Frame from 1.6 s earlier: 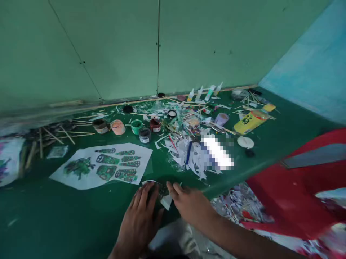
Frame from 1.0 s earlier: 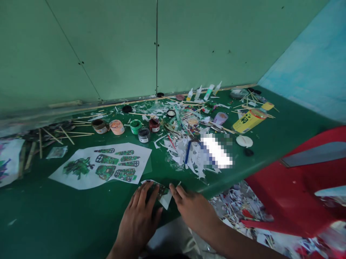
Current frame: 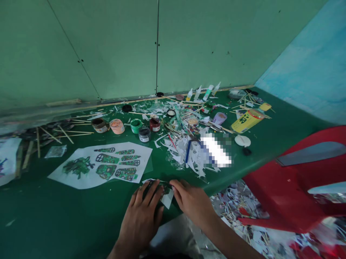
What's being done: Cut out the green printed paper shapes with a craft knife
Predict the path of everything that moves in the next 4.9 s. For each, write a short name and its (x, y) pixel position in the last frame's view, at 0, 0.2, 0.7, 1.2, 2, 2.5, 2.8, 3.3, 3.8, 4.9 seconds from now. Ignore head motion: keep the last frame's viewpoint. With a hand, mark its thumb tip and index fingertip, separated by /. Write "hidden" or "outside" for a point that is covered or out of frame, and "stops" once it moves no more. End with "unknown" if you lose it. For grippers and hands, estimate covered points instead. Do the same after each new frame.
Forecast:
small green printed paper piece: (163, 192) (163, 192) (163, 193) (162, 193) (160, 193) (157, 193) (156, 192) (150, 188) (153, 186) (151, 190)
craft knife: (169, 186) (169, 186) (166, 186) (166, 186) (165, 185) (186, 159) (176, 165) (164, 176) stops
left hand: (158, 204)/(163, 188) (159, 205)/(164, 188) (158, 206)/(163, 188) (159, 207)/(163, 188) (155, 205)/(161, 187) (154, 202)/(159, 189) (154, 200)/(157, 189) (151, 193)/(151, 184) (151, 193)/(153, 184) (141, 202)/(154, 197)
right hand: (175, 188)/(170, 184) (175, 189)/(169, 184) (172, 191)/(167, 185) (172, 191)/(167, 184) (172, 193)/(165, 186) (188, 161)/(188, 153) (176, 165)/(172, 161) (164, 175)/(165, 177) stops

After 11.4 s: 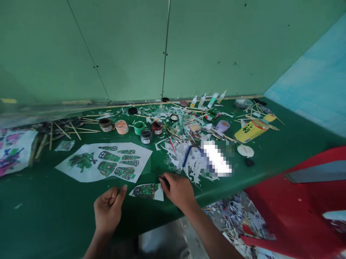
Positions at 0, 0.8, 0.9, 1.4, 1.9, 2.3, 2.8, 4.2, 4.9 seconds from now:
small green printed paper piece: (147, 191) (147, 191) (147, 191) (149, 190) (153, 190) (154, 191) stops
craft knife: (162, 178) (163, 177) (163, 178) (169, 179) (163, 185) (164, 187) (162, 185) stops
left hand: (125, 186)/(107, 206) (128, 188)/(111, 212) (133, 194)/(119, 217) (151, 207)/(157, 199) (152, 207)/(159, 197) (152, 207)/(159, 198) (151, 207)/(159, 198) (151, 208)/(155, 187) (151, 208)/(155, 188)
right hand: (162, 179)/(163, 181) (162, 179)/(163, 181) (162, 179)/(163, 181) (168, 182)/(164, 177) (170, 190)/(162, 181) (172, 193)/(163, 184) (170, 190)/(162, 181) (169, 192)/(159, 182) (169, 192)/(160, 182)

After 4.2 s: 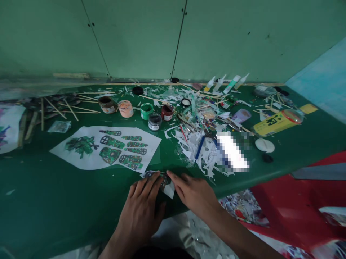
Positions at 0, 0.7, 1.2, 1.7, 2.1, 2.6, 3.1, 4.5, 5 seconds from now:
small green printed paper piece: (162, 181) (162, 180) (162, 180) (162, 181) (163, 180) (162, 180) (158, 179) (161, 191) (158, 192)
craft knife: (168, 175) (168, 175) (168, 174) (168, 174) (170, 175) (174, 176) (168, 165) (164, 172) (162, 172)
left hand: (158, 199)/(164, 178) (158, 200)/(164, 179) (158, 199)/(164, 178) (158, 199)/(165, 179) (157, 200)/(164, 179) (158, 199)/(164, 179) (153, 202)/(164, 185) (151, 196)/(163, 184) (143, 199)/(162, 185)
right hand: (178, 183)/(166, 172) (178, 184)/(167, 172) (178, 183)/(167, 171) (179, 183)/(168, 171) (182, 183)/(169, 171) (188, 186)/(174, 173) (168, 173)/(168, 164) (172, 179)/(163, 169) (171, 180)/(162, 170)

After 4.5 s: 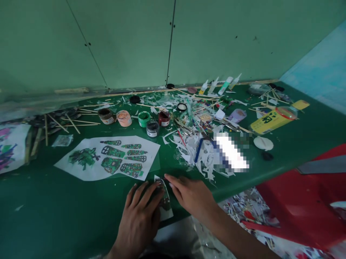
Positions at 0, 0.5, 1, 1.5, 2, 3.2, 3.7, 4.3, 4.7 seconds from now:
craft knife: (165, 178) (164, 178) (164, 177) (165, 178) (166, 179) (169, 181) (176, 175) (181, 173) (171, 175)
left hand: (154, 203)/(165, 190) (147, 207)/(164, 192) (147, 208)/(164, 190) (147, 207)/(165, 187) (149, 208)/(164, 188) (160, 205)/(166, 188) (162, 206)/(165, 188) (151, 207)/(167, 199) (148, 203)/(165, 198)
right hand: (173, 185)/(164, 175) (172, 186)/(163, 176) (174, 185)/(163, 175) (178, 189)/(166, 176) (180, 191)/(166, 176) (183, 193)/(170, 178) (183, 184)/(175, 174) (187, 179)/(182, 171) (180, 185)/(169, 173)

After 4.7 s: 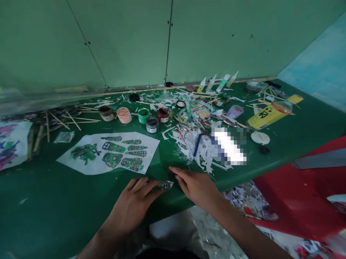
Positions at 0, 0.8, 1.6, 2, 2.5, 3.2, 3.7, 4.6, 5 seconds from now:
craft knife: (170, 169) (173, 181) (172, 181) (172, 182) (176, 184) (173, 165) (172, 178) (169, 178) (169, 178)
left hand: (149, 195)/(164, 191) (166, 204)/(167, 188) (166, 202)/(167, 186) (165, 201)/(166, 187) (165, 202)/(166, 187) (163, 202)/(165, 186) (158, 196)/(165, 184) (154, 198)/(167, 185) (153, 199)/(167, 185)
right hand: (179, 178)/(168, 168) (182, 189)/(171, 179) (181, 188)/(171, 179) (185, 194)/(172, 178) (193, 203)/(176, 182) (176, 174)/(176, 165) (179, 185)/(170, 174) (178, 185)/(168, 175) (179, 187)/(169, 175)

